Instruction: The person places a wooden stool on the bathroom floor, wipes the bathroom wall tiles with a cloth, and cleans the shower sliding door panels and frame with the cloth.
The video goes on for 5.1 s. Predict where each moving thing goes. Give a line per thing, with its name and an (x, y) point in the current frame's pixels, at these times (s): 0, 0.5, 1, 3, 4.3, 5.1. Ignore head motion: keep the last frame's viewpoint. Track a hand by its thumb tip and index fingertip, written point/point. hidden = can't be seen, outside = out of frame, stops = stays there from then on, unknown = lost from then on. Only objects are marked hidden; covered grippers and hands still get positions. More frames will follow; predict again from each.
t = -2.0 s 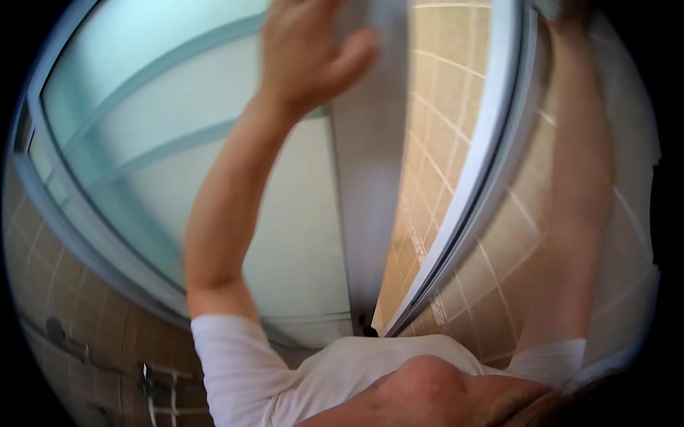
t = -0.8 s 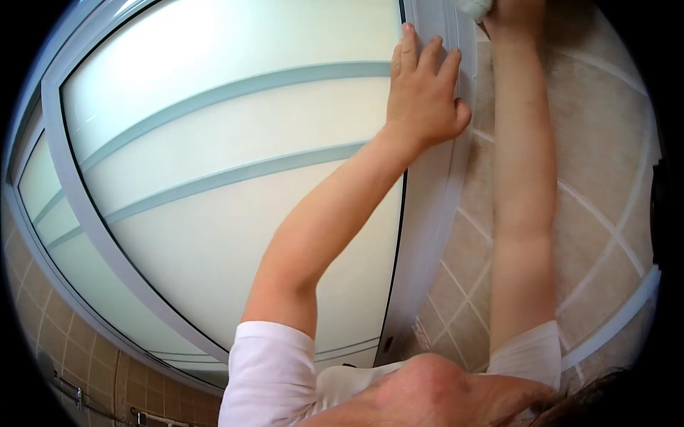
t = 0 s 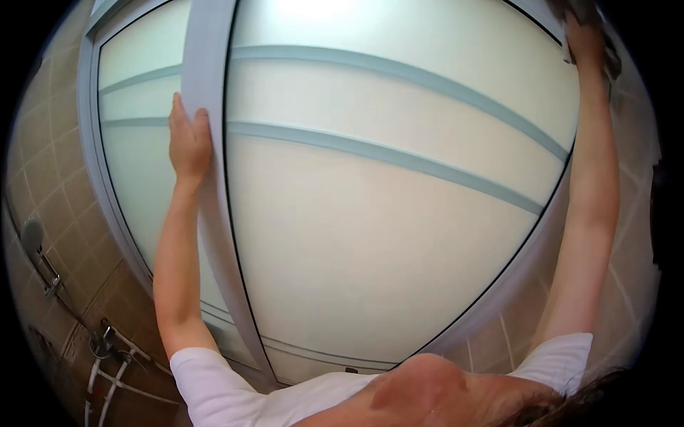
light grey cleaning cloth: (586, 32) hidden hidden (581, 169) (525, 97) (311, 44)

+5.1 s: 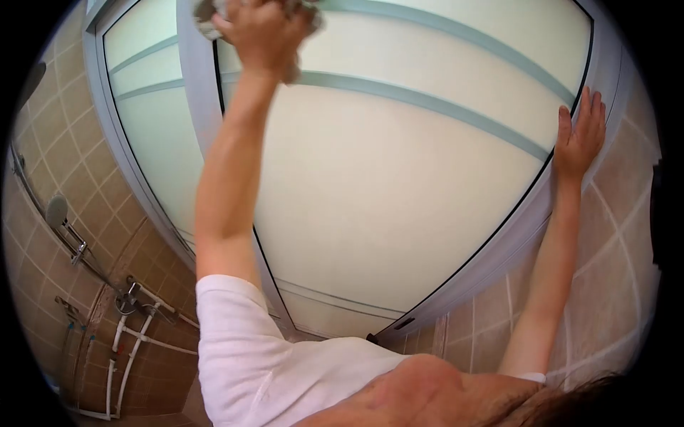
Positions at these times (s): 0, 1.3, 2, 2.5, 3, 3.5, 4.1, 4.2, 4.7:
light grey cleaning cloth: (260, 21) (273, 133) (492, 97) (478, 214) (460, 272) (417, 129) (264, 170) (255, 170) (212, 100)
left hand: (326, 12)/outside (311, 152)/(296, 130) (501, 105)/(522, 94) (588, 143)/(592, 131) (438, 291)/(454, 284) (430, 173)/(444, 153) (289, 191)/(282, 175) (278, 190)/(270, 174) (224, 91)/(207, 74)
right hand: (562, 106)/(582, 86) (566, 109)/(583, 90) (608, 119)/(605, 98) unknown

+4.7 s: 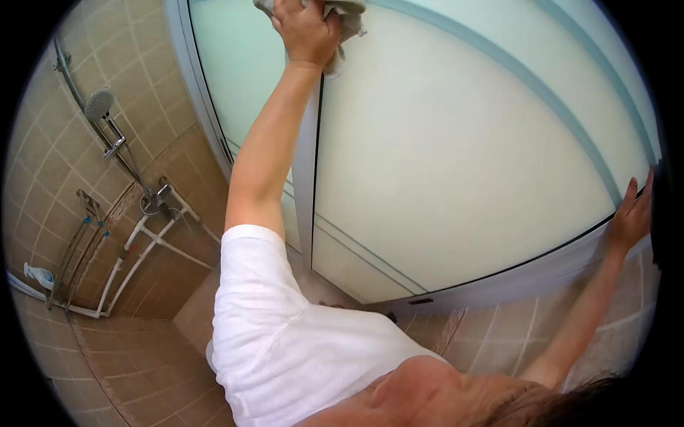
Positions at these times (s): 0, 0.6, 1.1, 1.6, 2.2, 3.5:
light grey cleaning cloth: (318, 16) (376, 86) (488, 153) (566, 178) (578, 228) (619, 240)
left hand: (335, 12)/outside (404, 113)/(405, 95) (482, 190)/(501, 186) (570, 215)/(582, 201) (553, 266)/(588, 233) (307, 51)/(281, 36)

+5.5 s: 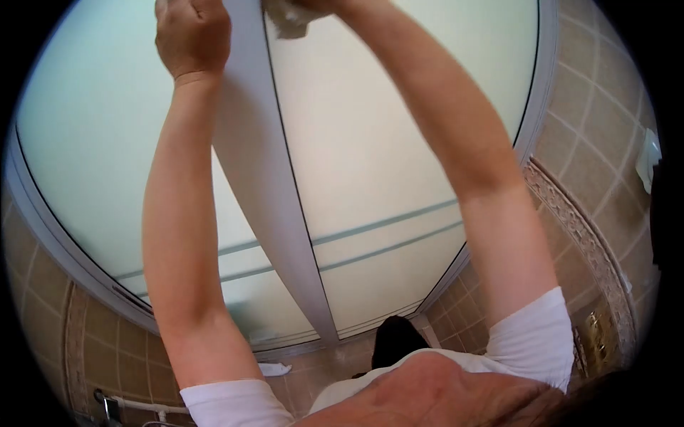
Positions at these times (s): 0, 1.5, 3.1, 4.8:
light grey cleaning cloth: (291, 16) (521, 134) hidden (367, 170)
right hand: outside (524, 113)/(541, 100) unknown

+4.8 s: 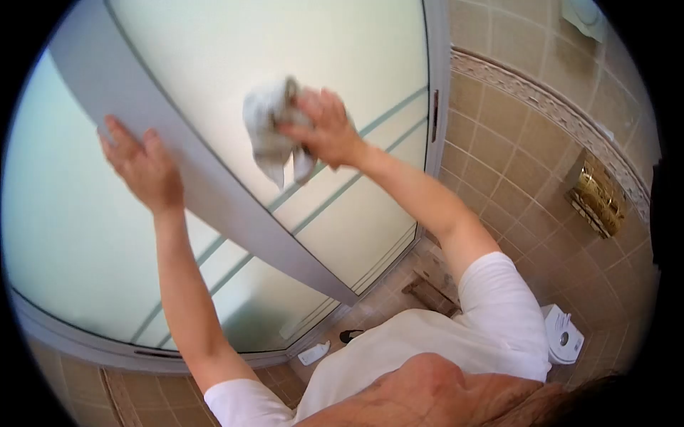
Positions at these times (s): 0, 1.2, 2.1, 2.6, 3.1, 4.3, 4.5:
light grey cleaning cloth: (280, 128) (426, 52) (338, 121) (364, 130) (341, 114) (434, 44) (442, 85)
left hand: (147, 132)/(113, 118) (142, 141)/(107, 130) (120, 149)/(111, 142) (91, 146)/(99, 138) (155, 147)/(134, 137) (145, 151)/(111, 138) (144, 154)/(114, 138)
right hand: (307, 136)/(282, 129) (427, 37)/(442, 19) (347, 96)/(370, 51) (347, 100)/(372, 59) (344, 111)/(369, 70) (431, 45)/(437, 28) (426, 90)/(437, 74)

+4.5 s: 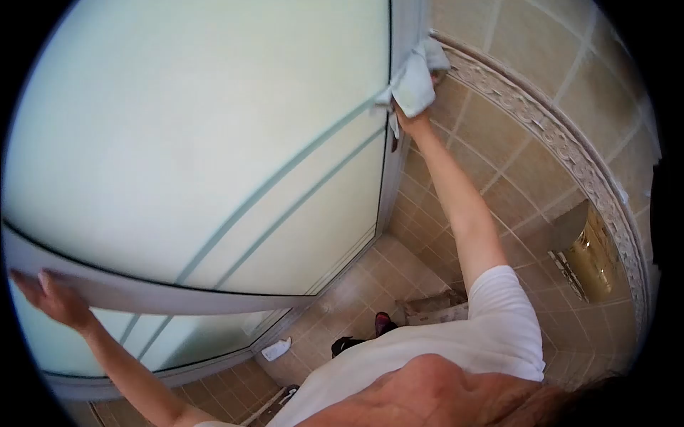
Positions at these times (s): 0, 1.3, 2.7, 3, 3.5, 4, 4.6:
light grey cleaning cloth: (413, 83) (180, 292) (221, 293) (225, 261) (345, 112) (375, 144) (393, 166)
right hand: (389, 88)/(406, 67) (191, 300)/(176, 309) (225, 298)/(218, 307) (219, 265)/(208, 270) (347, 100)/(363, 80) (387, 129)/(401, 115) (375, 167)/(392, 157)

